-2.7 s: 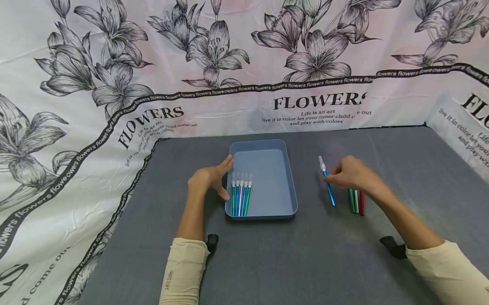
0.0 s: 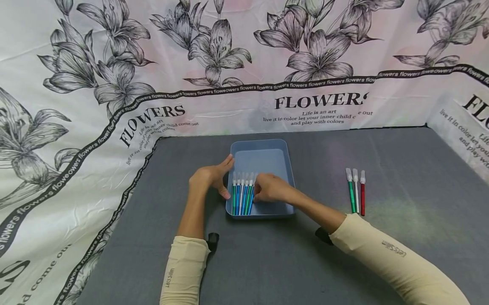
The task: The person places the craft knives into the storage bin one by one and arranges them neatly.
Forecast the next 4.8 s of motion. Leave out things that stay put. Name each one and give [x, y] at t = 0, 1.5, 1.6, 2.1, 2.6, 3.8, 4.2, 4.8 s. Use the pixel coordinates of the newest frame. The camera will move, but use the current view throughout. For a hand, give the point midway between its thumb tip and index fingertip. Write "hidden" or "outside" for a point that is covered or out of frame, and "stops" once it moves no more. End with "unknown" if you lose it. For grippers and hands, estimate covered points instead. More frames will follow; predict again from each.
green craft knife: [351, 191] [351, 191] [351, 191] [351, 191] [351, 191] [339, 185] [323, 183] [276, 188]
right hand: [259, 199] [338, 182] [345, 185] [352, 187] [352, 188] [345, 185] [331, 184] [286, 186]

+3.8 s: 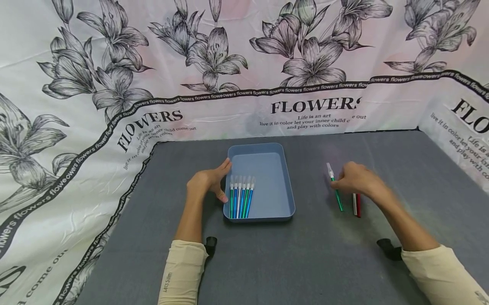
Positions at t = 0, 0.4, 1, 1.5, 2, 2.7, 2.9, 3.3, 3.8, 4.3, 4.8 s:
green craft knife: [335, 187] [318, 185] [273, 191] [264, 198] [259, 198] [252, 198] stops
right hand: [340, 187] [326, 186] [283, 188] [269, 193] [265, 195] [260, 197] [262, 197] [282, 182] [327, 180] unknown

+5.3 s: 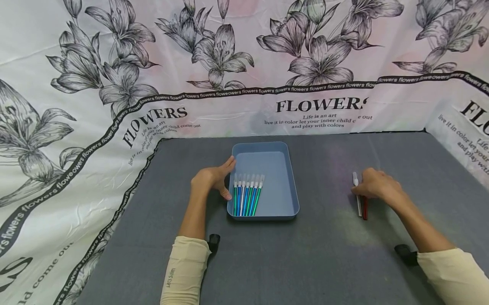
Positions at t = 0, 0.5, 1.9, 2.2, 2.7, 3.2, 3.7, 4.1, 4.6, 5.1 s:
silver craft knife: [358, 194] [349, 187] [272, 196] [267, 196] [262, 196] stops
right hand: [361, 191] [354, 184] [278, 192] [272, 194] [269, 195] [267, 197] [277, 194] [304, 187] [353, 183] [366, 197]

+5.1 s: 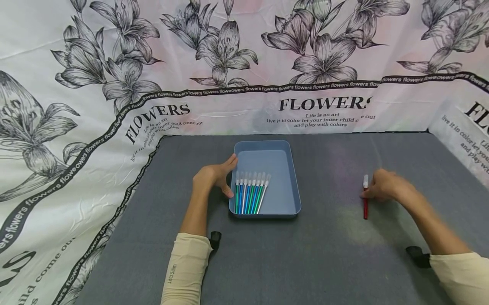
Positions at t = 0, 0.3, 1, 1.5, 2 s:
red craft knife: [366, 197] [363, 196] [349, 186] [304, 184] [279, 191]
right hand: [369, 196] [366, 196] [352, 190] [311, 184] [286, 185]

